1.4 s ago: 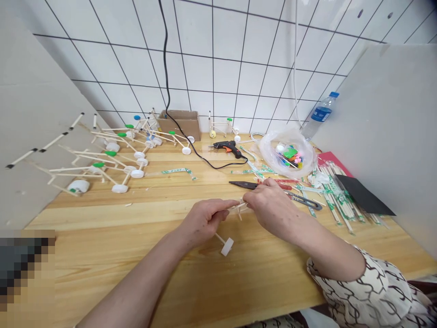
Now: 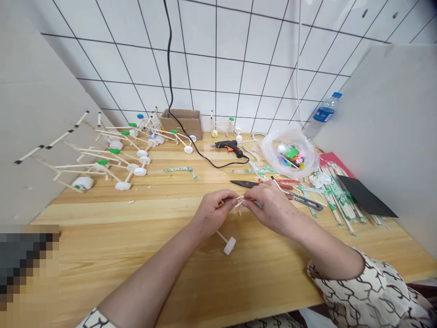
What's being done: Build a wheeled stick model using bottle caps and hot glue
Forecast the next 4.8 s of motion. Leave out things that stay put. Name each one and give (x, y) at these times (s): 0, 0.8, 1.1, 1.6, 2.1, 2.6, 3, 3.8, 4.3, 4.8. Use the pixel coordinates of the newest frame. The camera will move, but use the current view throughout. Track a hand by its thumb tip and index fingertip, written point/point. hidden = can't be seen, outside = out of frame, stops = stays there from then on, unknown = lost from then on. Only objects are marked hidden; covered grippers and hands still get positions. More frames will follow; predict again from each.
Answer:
stick axle with two white cap wheels: (223, 237) (223, 237) (223, 237) (223, 237) (223, 237) (211, 241) (182, 237) (113, 231) stops
left hand: (238, 199)/(240, 204) (243, 201)/(242, 201) (241, 201)/(243, 203) (242, 201)/(244, 203) (228, 196)/(230, 197) (213, 226)/(213, 228) (213, 202)/(213, 202) (223, 190)/(229, 192) (213, 188)/(229, 192) (214, 186)/(230, 191)
right hand: (244, 201)/(246, 207) (246, 201)/(247, 206) (246, 202)/(242, 205) (245, 202)/(247, 210) (247, 200)/(249, 208) (251, 199)/(254, 207) (249, 199)/(255, 209) (247, 199)/(252, 209) (242, 208)/(243, 216) (242, 209)/(243, 217)

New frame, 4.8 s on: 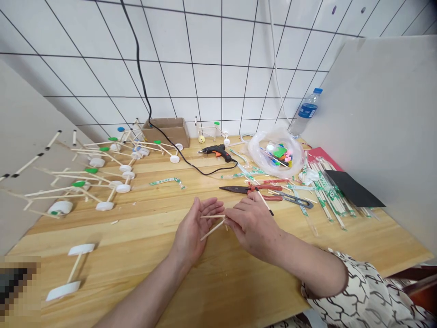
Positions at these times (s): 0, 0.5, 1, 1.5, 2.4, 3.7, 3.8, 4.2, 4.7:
wooden stick frame with blue cap: (224, 220) (227, 217) (228, 219) (227, 219) (227, 220) (240, 212) (240, 212) (236, 214) (236, 212)
left hand: (199, 197)/(217, 200) (217, 210)/(218, 200) (227, 222)/(229, 216) (225, 222)/(228, 214) (228, 225)/(228, 226) (226, 219)/(227, 229) stops
right hand: (229, 218)/(231, 226) (231, 216)/(235, 224) (231, 216)/(232, 223) (231, 216)/(233, 224) (231, 217)/(232, 223) (246, 169)/(243, 165) (238, 160)/(237, 159) (223, 153)/(229, 153) (220, 155)/(226, 154)

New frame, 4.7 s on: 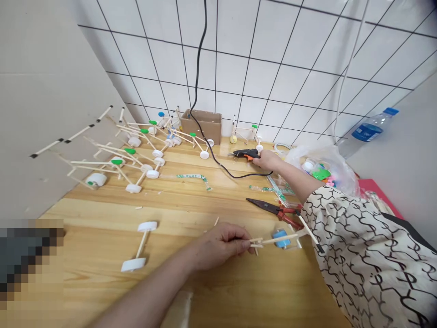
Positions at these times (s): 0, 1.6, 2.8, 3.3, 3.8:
black hot glue gun: (248, 154) (335, 226) (316, 259) (315, 255) (315, 255)
right hand: (252, 162)/(257, 163) (348, 248)/(328, 228) (333, 279)/(316, 260) (330, 273)/(323, 262) (330, 272)/(316, 259)

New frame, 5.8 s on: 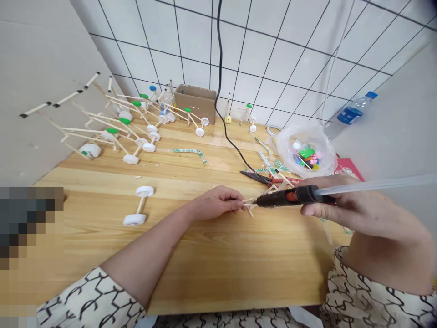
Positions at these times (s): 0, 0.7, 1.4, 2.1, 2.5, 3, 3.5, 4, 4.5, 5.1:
wooden stick frame with blue cap: (253, 204) (253, 204) (254, 204) (255, 204) (259, 203) (263, 200) (262, 200) (260, 199) (257, 202) (254, 204)
black hot glue gun: (290, 196) (291, 191) (291, 189) (296, 192) (310, 164) (327, 131) (255, 126) (241, 136) stops
right hand: (302, 212)/(302, 212) (305, 207)/(288, 192) (303, 204)/(293, 198) (309, 207)/(306, 206) unknown

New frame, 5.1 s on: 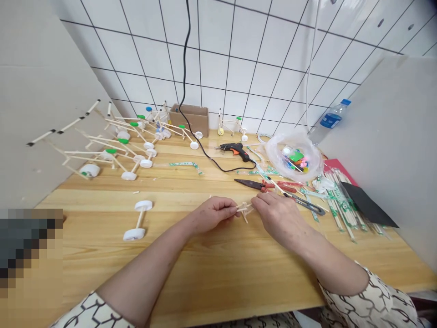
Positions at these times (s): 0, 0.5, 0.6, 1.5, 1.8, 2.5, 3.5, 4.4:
right hand: (263, 205)/(258, 212) (253, 208)/(252, 205) (253, 208)/(253, 205) (250, 209)/(247, 211) (251, 209)/(248, 211) (251, 208)/(248, 209) (250, 208)/(245, 200) (250, 207)/(244, 201)

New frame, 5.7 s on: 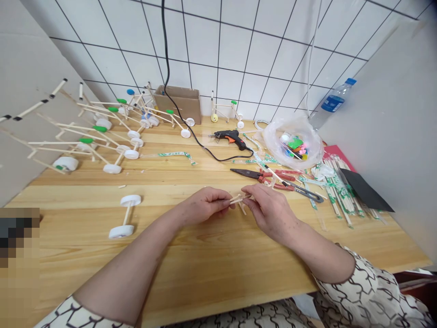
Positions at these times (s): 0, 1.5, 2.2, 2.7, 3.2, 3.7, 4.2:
wooden stick frame with blue cap: (242, 198) (245, 199) (243, 201) (245, 200) (251, 197) stops
right hand: (246, 199)/(241, 193) (246, 206)/(240, 193) (244, 205)/(238, 200) (245, 206)/(239, 190) (258, 195)/(259, 202) (271, 197)/(278, 217) (264, 205)/(278, 224)

